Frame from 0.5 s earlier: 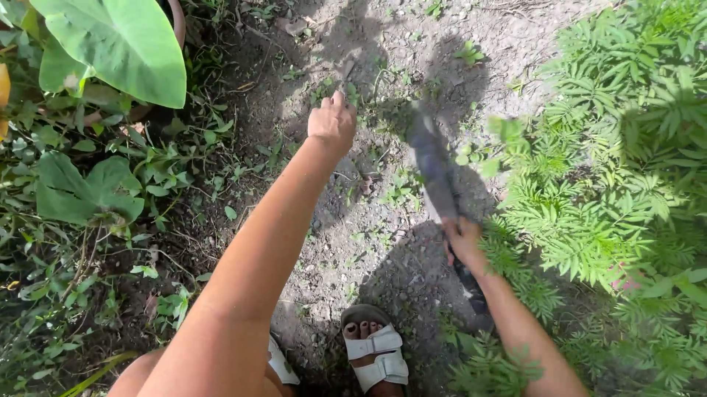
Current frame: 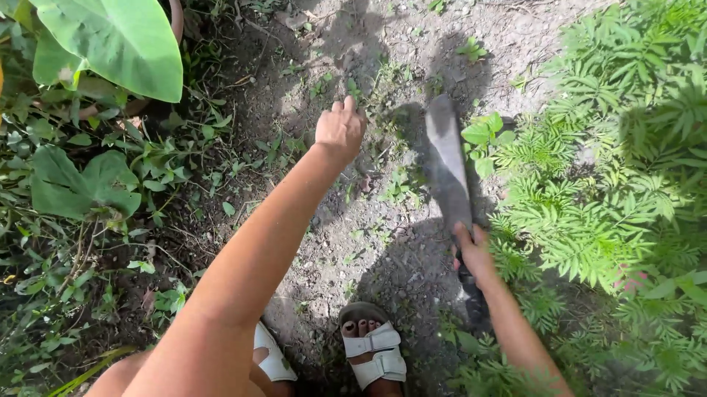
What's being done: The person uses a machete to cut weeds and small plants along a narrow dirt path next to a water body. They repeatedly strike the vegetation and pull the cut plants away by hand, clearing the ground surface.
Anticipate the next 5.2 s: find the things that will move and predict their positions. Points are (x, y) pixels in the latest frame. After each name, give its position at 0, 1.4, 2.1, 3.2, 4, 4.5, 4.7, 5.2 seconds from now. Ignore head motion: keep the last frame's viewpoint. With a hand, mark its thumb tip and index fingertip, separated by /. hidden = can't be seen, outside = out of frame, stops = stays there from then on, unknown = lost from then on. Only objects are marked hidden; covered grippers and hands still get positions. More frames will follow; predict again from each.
machete with black handle: (455, 201) (410, 270) (462, 228) (484, 206) (495, 136) (407, 159) (435, 159) (344, 233)
clump of cut green weeds: (383, 119) (378, 155) (429, 178) (439, 163) (383, 140) (362, 152) (362, 152) (291, 219)
left hand: (353, 131)/(352, 124) (359, 172)/(359, 174) (367, 151)/(390, 124) (416, 169)/(418, 180) (357, 127)/(359, 125) (310, 114)/(315, 117) (299, 113)/(298, 122) (291, 118)/(276, 122)
right hand: (460, 222)/(454, 233) (418, 292)/(416, 290) (468, 269)/(466, 285) (470, 221)/(469, 230) (483, 161)/(481, 166) (412, 179)/(416, 189) (426, 185)/(424, 196) (367, 243)/(375, 243)

